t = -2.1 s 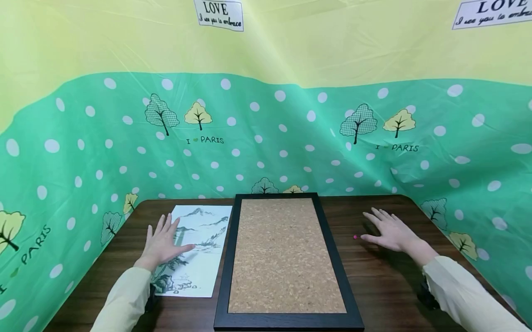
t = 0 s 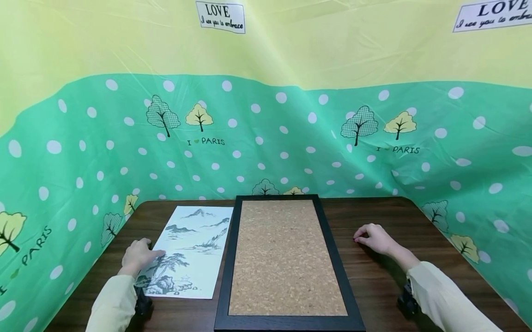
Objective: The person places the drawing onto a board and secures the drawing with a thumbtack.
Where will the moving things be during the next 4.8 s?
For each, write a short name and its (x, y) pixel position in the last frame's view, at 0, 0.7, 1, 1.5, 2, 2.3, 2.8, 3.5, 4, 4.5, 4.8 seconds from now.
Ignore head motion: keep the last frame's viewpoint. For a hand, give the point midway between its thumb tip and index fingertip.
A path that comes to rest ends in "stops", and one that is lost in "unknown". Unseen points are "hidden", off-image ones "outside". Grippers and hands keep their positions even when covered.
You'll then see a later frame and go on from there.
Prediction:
ink landscape drawing on white paper: (193, 248) (190, 245) (189, 247) (182, 247) (175, 235) (193, 233) (230, 236) (263, 248) (282, 254) stops
pink thumbtack: (356, 239) (357, 238) (357, 238) (354, 238) (354, 238) (351, 236) (347, 235) (344, 236) stops
left hand: (160, 249) (160, 255) (157, 256) (150, 254) (144, 247) (161, 244) (199, 244) (236, 253) (253, 258) stops
right hand: (365, 241) (366, 239) (365, 237) (363, 239) (363, 239) (361, 237) (357, 236) (354, 238) stops

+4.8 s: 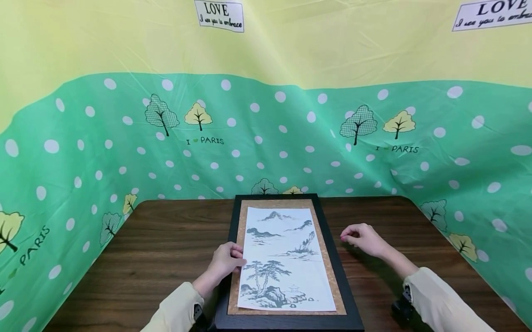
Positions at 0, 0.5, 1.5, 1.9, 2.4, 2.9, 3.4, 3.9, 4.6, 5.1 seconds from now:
pink thumbtack: (342, 238) (342, 234) (323, 215) (308, 207) (292, 206) (284, 211) stops
left hand: (251, 259) (243, 247) (239, 246) stops
right hand: (352, 239) (352, 235) (331, 215) (316, 208) (300, 208) (292, 211) (290, 212) (293, 213) (292, 211) (305, 210)

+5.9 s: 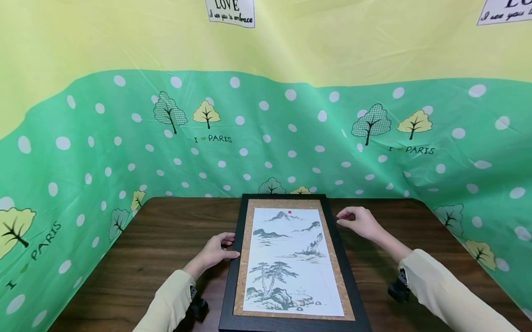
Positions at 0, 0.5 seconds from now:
right hand: (347, 220) (360, 228)

